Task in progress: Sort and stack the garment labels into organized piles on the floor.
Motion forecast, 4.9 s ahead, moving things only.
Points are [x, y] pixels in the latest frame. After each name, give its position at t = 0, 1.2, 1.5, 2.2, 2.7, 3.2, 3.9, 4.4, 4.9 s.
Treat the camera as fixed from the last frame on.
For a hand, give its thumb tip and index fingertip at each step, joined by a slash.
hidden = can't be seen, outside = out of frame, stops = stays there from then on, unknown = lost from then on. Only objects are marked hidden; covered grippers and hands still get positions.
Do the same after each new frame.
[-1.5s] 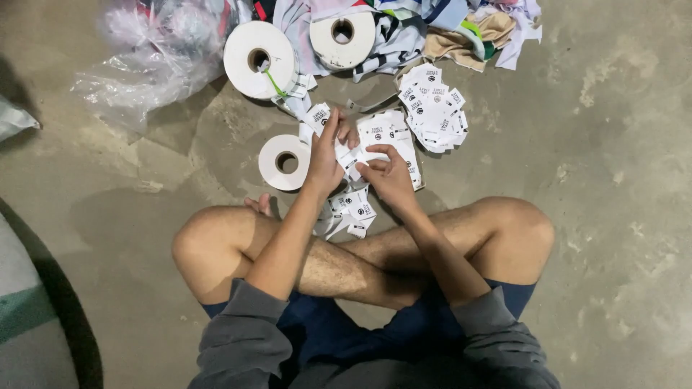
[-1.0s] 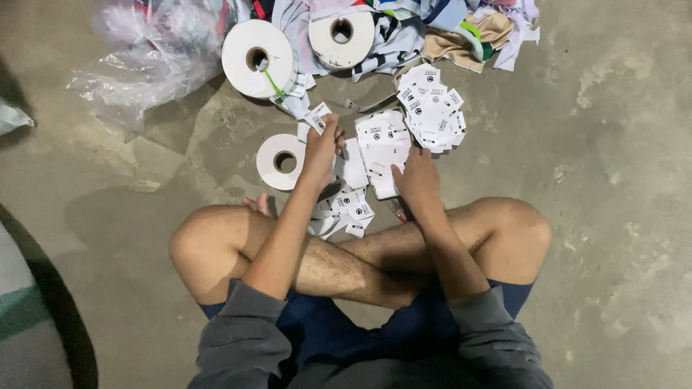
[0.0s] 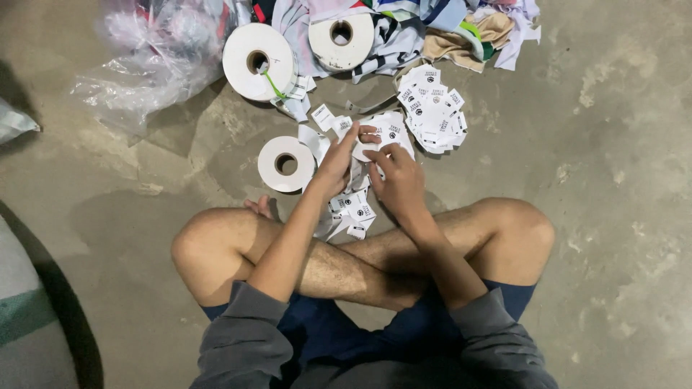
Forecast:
stack of white garment labels: [350, 149] [359, 144] [360, 146] [343, 143] [347, 155] [332, 136] [342, 139] [361, 138] [367, 132]
left hand: [354, 122]/[374, 130] [378, 138]/[374, 130] [356, 128]/[374, 131] [350, 124]/[363, 134] [352, 123]/[363, 138] [338, 129]/[348, 123] [362, 131]/[362, 140] [383, 139]/[369, 140] [380, 133]/[374, 152]
right hand: [373, 163]/[368, 155] [387, 142]/[385, 139] [368, 156]/[372, 147] [382, 175]/[383, 155] [395, 149]/[391, 145] [382, 149]/[382, 144] [377, 138]/[391, 128] [391, 127]/[398, 123] [390, 125]/[396, 125]

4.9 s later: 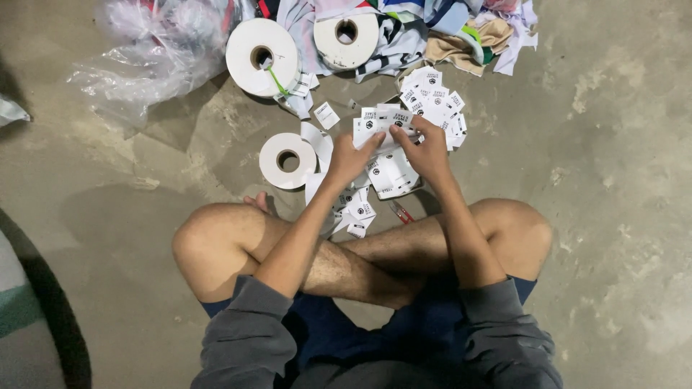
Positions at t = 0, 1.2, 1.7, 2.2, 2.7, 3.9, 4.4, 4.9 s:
stack of white garment labels: [368, 134] [378, 168] [374, 167] [367, 157] [375, 159] [365, 161] [358, 158] [364, 154]
left hand: [380, 135]/[374, 154] [362, 124]/[383, 143] [359, 148]/[359, 156] [364, 133]/[384, 138] [395, 159]/[390, 147] [367, 142]/[383, 140] [365, 133]/[381, 125] [382, 142]/[377, 112]
right hand: [390, 128]/[396, 128] [395, 165]/[400, 155] [393, 159]/[406, 152] [404, 154]/[402, 155] [411, 160]/[410, 163] [365, 181]/[369, 193] [380, 164]/[359, 174] [369, 173]/[366, 170]

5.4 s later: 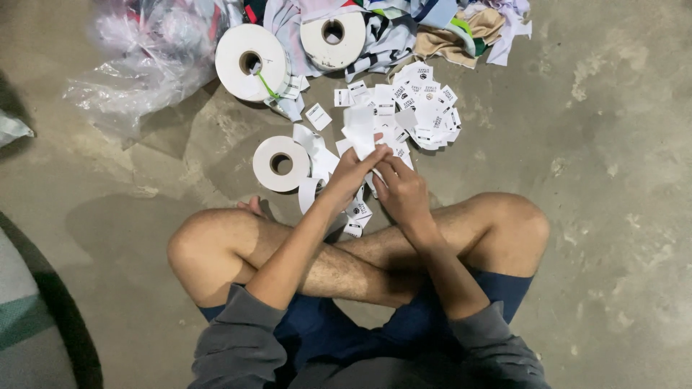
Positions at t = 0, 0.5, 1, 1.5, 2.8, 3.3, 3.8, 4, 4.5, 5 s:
stack of white garment labels: [362, 143] [346, 146] [352, 145] [357, 149] [360, 150] [350, 148] [346, 146] [349, 147] [345, 144] [382, 167]
left hand: [377, 156]/[374, 149] [342, 118]/[357, 131] [345, 127]/[362, 126] [380, 144]/[380, 135] [371, 138]/[378, 145] [346, 132]/[367, 152] [347, 127]/[364, 134] [347, 128]/[368, 138] [346, 129]/[366, 150] [389, 158]/[386, 155]
right hand: [375, 171]/[375, 165] [369, 174]/[375, 159] [365, 170]/[369, 167] [388, 159]/[379, 156] [406, 158]/[386, 158] [390, 166]/[384, 154] [385, 167]/[370, 173] [386, 165]/[375, 170] [368, 170]/[367, 166] [382, 174]/[367, 171]

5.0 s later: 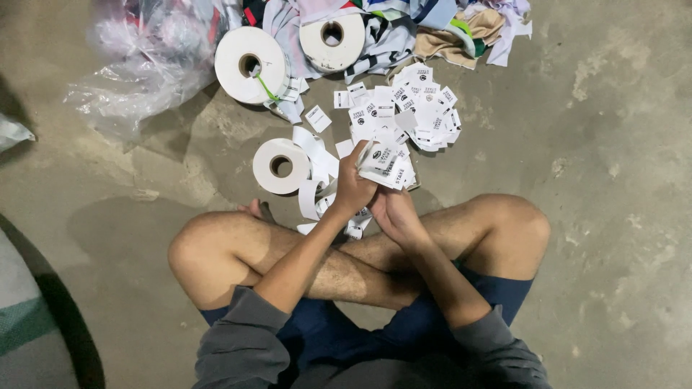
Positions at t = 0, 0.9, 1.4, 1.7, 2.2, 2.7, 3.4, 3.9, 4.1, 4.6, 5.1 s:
stack of white garment labels: [383, 168] [362, 142] [339, 145] [339, 145] [308, 136] [289, 121] [299, 170] [311, 186] [319, 192] [325, 188] [326, 192]
left hand: [390, 159]/[386, 156] [368, 134]/[366, 129] [333, 120]/[353, 128] [334, 121]/[356, 124] [310, 114]/[331, 112] [288, 99]/[288, 100] [294, 154]/[304, 148] [323, 179]/[332, 176] [337, 185]/[340, 179] [343, 183]/[327, 184] [347, 193]/[340, 195]
right hand: [383, 174]/[368, 172] [368, 176]/[370, 172] [349, 183]/[361, 169] [352, 178]/[361, 167] [370, 151]/[376, 146] [335, 125]/[344, 106] [349, 153]/[366, 149] [373, 168]/[375, 165] [364, 178]/[364, 177] [355, 188]/[354, 188] [350, 194]/[359, 183]

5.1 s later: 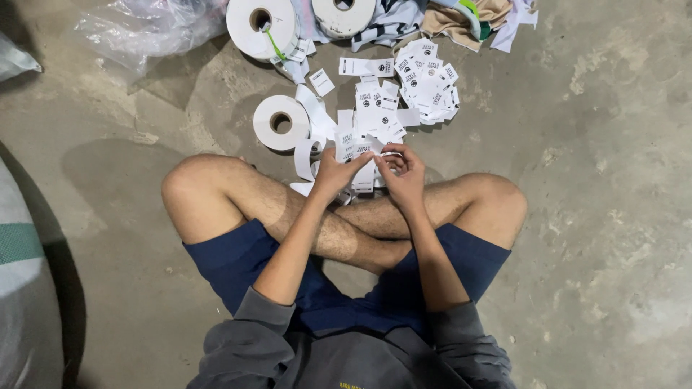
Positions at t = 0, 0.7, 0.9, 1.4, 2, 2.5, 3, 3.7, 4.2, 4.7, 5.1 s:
stack of white garment labels: [353, 151] [329, 141] [350, 151] [344, 152] [340, 149] [337, 156] [351, 152] [329, 152] [361, 152] [362, 146] [328, 154]
left hand: [375, 151]/[365, 155] [355, 136]/[354, 139] [376, 157]/[371, 156] [351, 138]/[368, 136] [345, 127]/[358, 130] [333, 129]/[343, 125] [356, 149]/[357, 156] [329, 125]/[348, 129] [365, 144]/[359, 161] [377, 135]/[375, 120] [336, 127]/[350, 126]
right hand: [374, 157]/[384, 148] [393, 144]/[411, 136] [384, 147]/[402, 135] [395, 149]/[398, 154] [361, 167]/[357, 169] [402, 164]/[414, 163] [378, 155]/[379, 148] [369, 166]/[375, 163] [371, 156]/[371, 154] [365, 159]/[361, 162] [386, 137]/[392, 138]

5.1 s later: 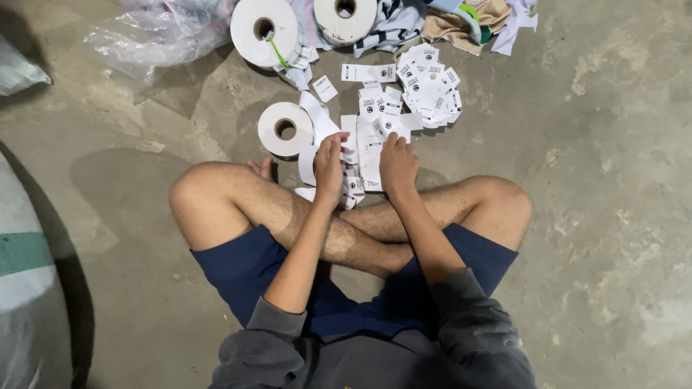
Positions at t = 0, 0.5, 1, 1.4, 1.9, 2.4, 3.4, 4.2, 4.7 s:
stack of white garment labels: [330, 162] [337, 160] [342, 155] [328, 152] [332, 146] [346, 148] [341, 148] [342, 149] [360, 173]
single white garment label: hidden hidden hidden hidden hidden hidden [390, 154] [385, 142] [362, 188]
left hand: [337, 136]/[350, 134] [349, 140]/[356, 140] [340, 135]/[350, 140] [321, 143]/[337, 142] [332, 138]/[342, 139] [366, 151]/[355, 147] [364, 148]/[354, 146] [356, 148]/[353, 153] [365, 157]/[372, 163]
right hand: [386, 144]/[393, 145] [389, 150]/[393, 149] [356, 157]/[349, 164] [371, 113]/[370, 103] [389, 129]/[384, 125] [385, 147]/[382, 143] [394, 138]/[390, 138] [408, 128]/[408, 121] [372, 162]/[371, 152]

